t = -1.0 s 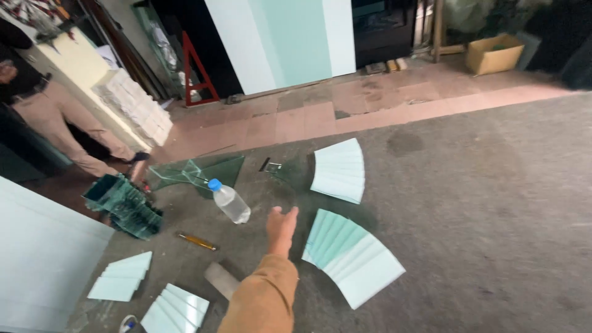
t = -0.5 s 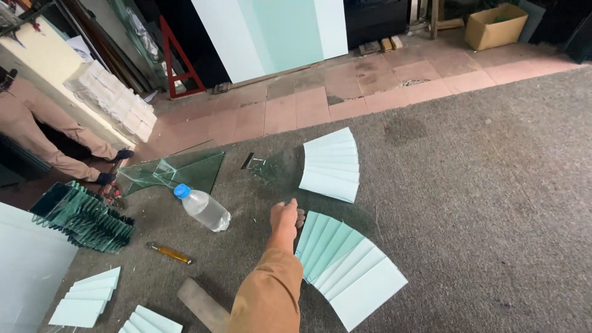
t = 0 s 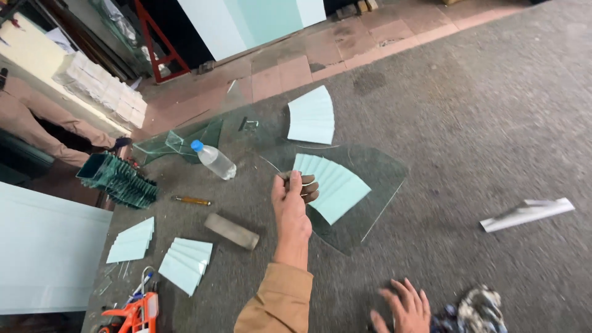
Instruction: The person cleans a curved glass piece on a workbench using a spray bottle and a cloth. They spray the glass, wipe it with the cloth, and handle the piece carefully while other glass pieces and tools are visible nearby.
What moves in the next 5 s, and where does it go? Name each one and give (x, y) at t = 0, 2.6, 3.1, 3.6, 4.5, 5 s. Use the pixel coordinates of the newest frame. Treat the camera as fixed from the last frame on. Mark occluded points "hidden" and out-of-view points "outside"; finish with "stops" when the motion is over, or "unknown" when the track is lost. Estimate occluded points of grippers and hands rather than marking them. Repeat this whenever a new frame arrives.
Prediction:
curved clear glass piece: (342, 191) hidden hidden outside outside outside
patterned cloth with blue and brown patches: (475, 313) hidden (426, 327) outside outside outside

